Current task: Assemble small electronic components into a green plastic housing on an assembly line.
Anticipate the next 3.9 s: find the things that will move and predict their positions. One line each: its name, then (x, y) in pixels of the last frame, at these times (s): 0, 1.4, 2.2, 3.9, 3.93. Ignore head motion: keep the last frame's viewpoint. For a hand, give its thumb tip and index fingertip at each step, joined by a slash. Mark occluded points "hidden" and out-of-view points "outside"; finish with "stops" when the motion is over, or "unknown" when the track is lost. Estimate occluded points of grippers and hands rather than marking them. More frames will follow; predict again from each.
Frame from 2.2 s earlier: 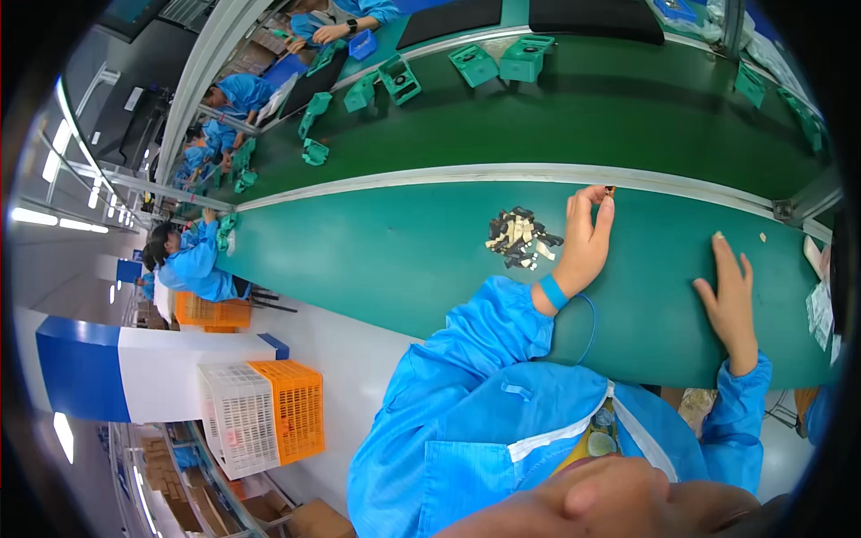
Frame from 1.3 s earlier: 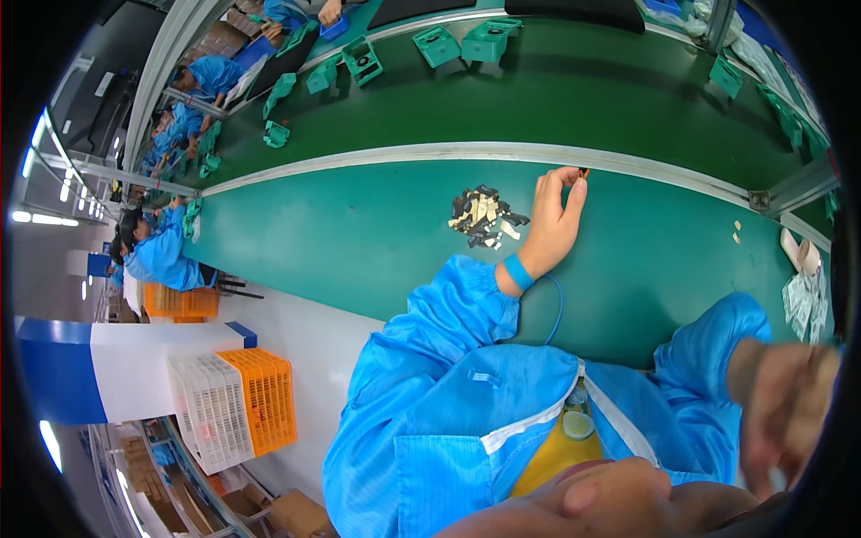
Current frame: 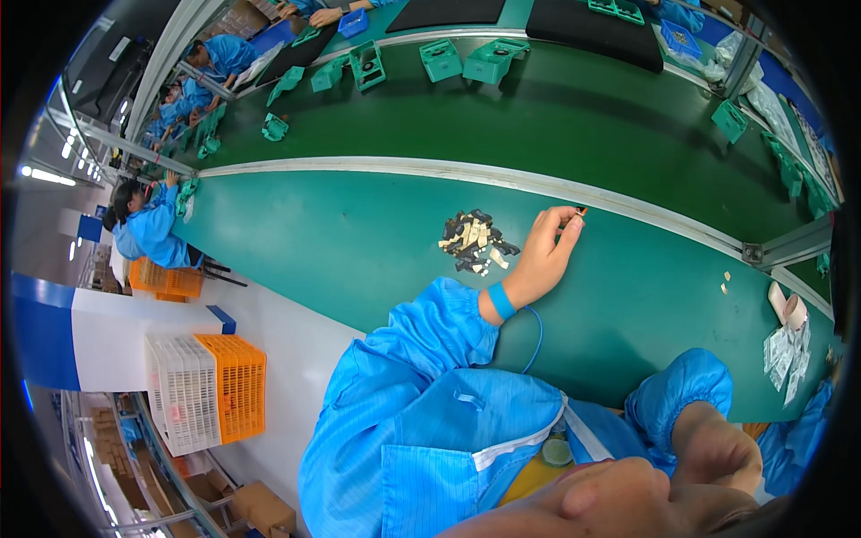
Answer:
black flex ribbon cable: (581, 211) (583, 212) (600, 231) (606, 258) (607, 256)
left hand: (575, 222)/(576, 212) (578, 223)/(579, 215) (589, 237)/(585, 227) (597, 264)/(590, 253) (598, 264)/(589, 254)
right hand: (689, 536)/(697, 526) (687, 535)/(699, 516) (625, 229)/(622, 257) (605, 260)/(618, 265) (604, 262)/(616, 266)

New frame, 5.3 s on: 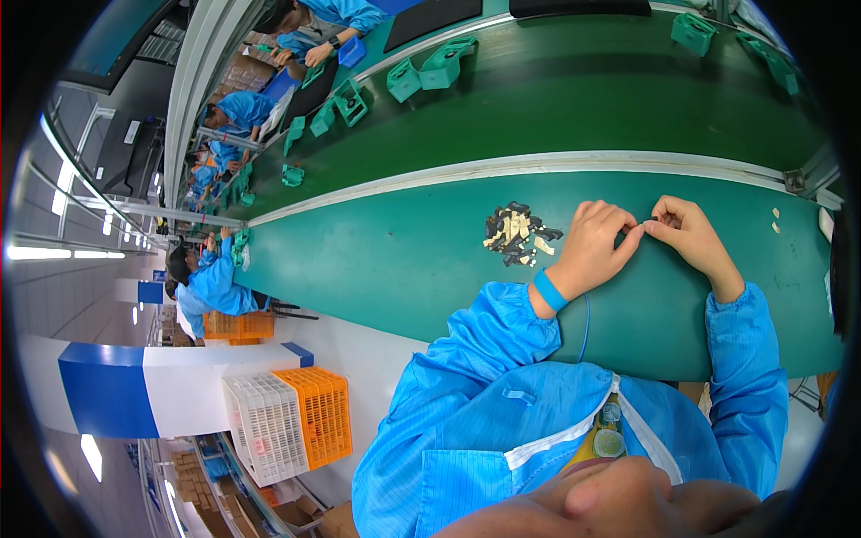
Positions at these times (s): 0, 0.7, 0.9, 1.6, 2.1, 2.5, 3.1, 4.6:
black flex ribbon cable: (643, 223) (647, 221) (649, 222) (655, 218) (655, 215) (656, 214) (648, 208) (661, 212)
right hand: (647, 226)/(660, 229) (645, 226)/(658, 230) (647, 228)/(660, 230) (654, 221)/(669, 224) (657, 219)/(667, 217) (657, 218)/(666, 215) (657, 214)/(650, 202) (664, 198)/(664, 206)

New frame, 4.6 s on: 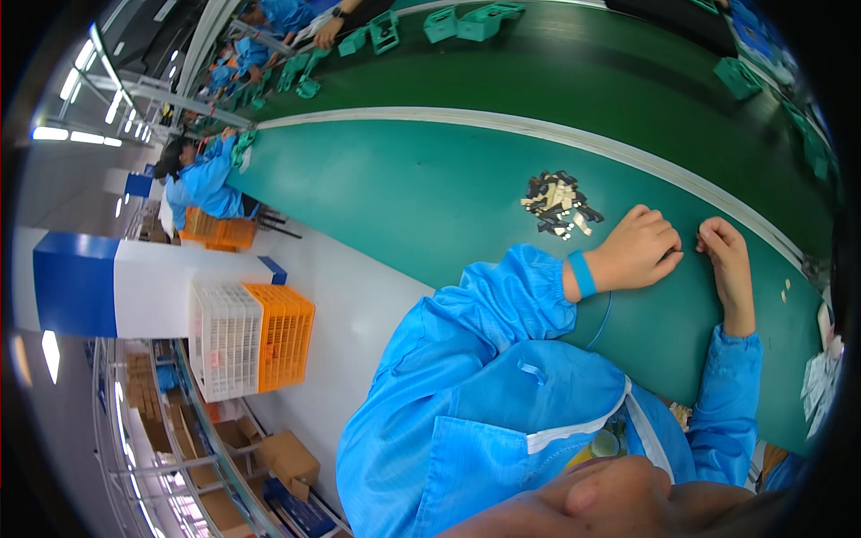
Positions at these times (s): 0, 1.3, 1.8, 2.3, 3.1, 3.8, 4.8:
black flex ribbon cable: (698, 238) (695, 238) (698, 241) (703, 242) hidden hidden (754, 206)
left hand: (676, 257)/(668, 253) (587, 210)/(570, 174) (605, 214)/(580, 165) (675, 378)/(705, 337) (660, 391)/(700, 346) (663, 385)/(702, 343) (666, 382)/(701, 342)
right hand: (705, 227)/(702, 234) (699, 231)/(697, 239) (702, 231)/(702, 238) (709, 235)/(706, 240) (703, 253)/(705, 257) (705, 249)/(706, 253) (758, 206)/(756, 203)

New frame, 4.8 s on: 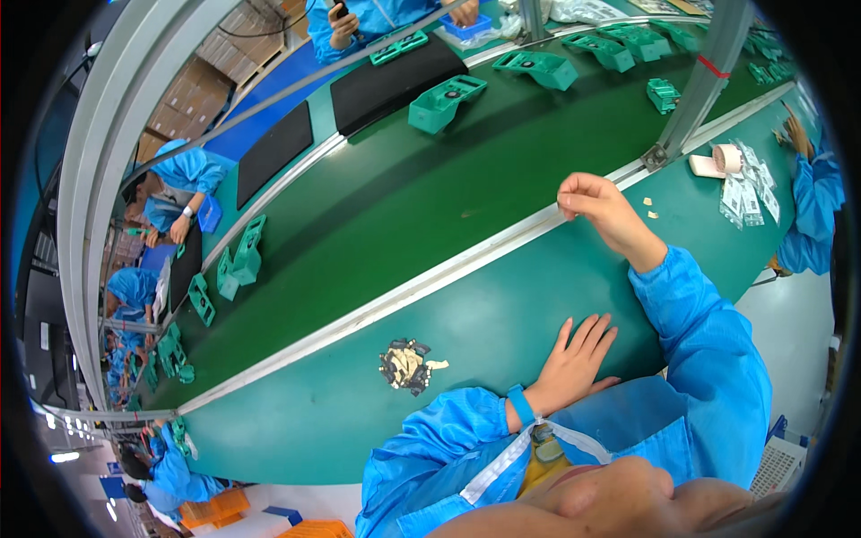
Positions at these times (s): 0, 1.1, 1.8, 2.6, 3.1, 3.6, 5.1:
black flex ribbon cable: (558, 204) (509, 226) (532, 232) hidden hidden (572, 330) (557, 346)
small green plastic housing: (662, 94) (662, 94) (662, 94) (665, 89) (518, 271) (532, 323) (529, 353)
left hand: (615, 380)/(612, 330) (600, 369)/(599, 322) (613, 379)/(607, 333) (611, 378)/(609, 333) (613, 381)/(622, 358) (530, 360)/(526, 312) (531, 364)/(521, 328)
right hand: (562, 201)/(558, 199) (514, 239)/(511, 223) (537, 246)/(532, 232) (633, 86)/(656, 71) (543, 289)/(485, 241) (579, 324)/(584, 323) (551, 355)/(556, 349)

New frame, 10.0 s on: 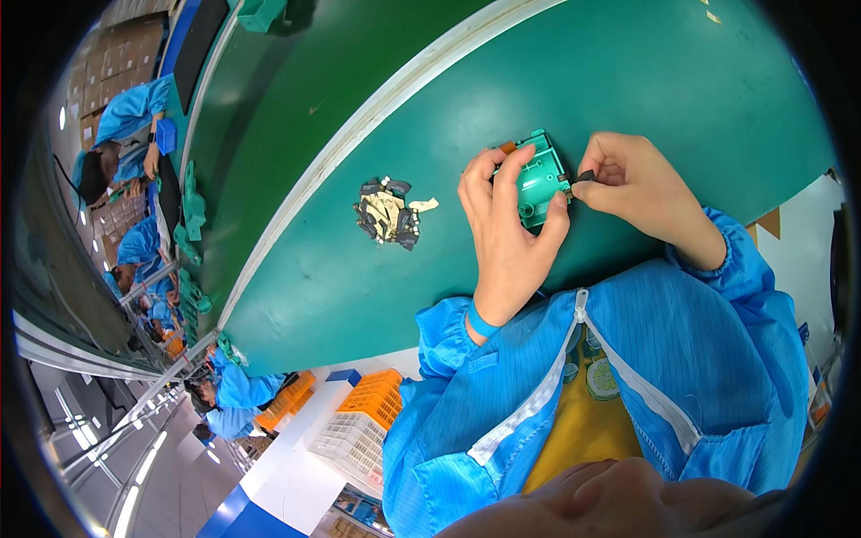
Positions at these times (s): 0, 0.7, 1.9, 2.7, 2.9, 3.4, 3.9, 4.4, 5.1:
black flex ribbon cable: (583, 179) (576, 175) (542, 222) (538, 217) hidden hidden hidden hidden hidden
small green plastic housing: (537, 178) (532, 176) (515, 189) (523, 183) (523, 146) outside outside stops
flex cable with cream backing: (424, 204) (424, 204) (424, 204) (424, 204) (424, 204) (424, 204) (428, 209) (393, 214) hidden
left hand: (552, 201)/(528, 151) (560, 206)/(525, 149) (531, 243)/(500, 172) (528, 231)/(501, 168) (551, 207)/(503, 152) (423, 197)/(413, 185) (438, 203)/(424, 200) (396, 204)/(391, 194) (403, 176)/(400, 171)
right hand: (582, 191)/(588, 184) (576, 184)/(590, 182) (551, 229)/(558, 227) (543, 207)/(553, 184) (537, 179)/(540, 142) outside (467, 171)/(464, 164) (407, 210)/(405, 203) (417, 153)/(415, 150)

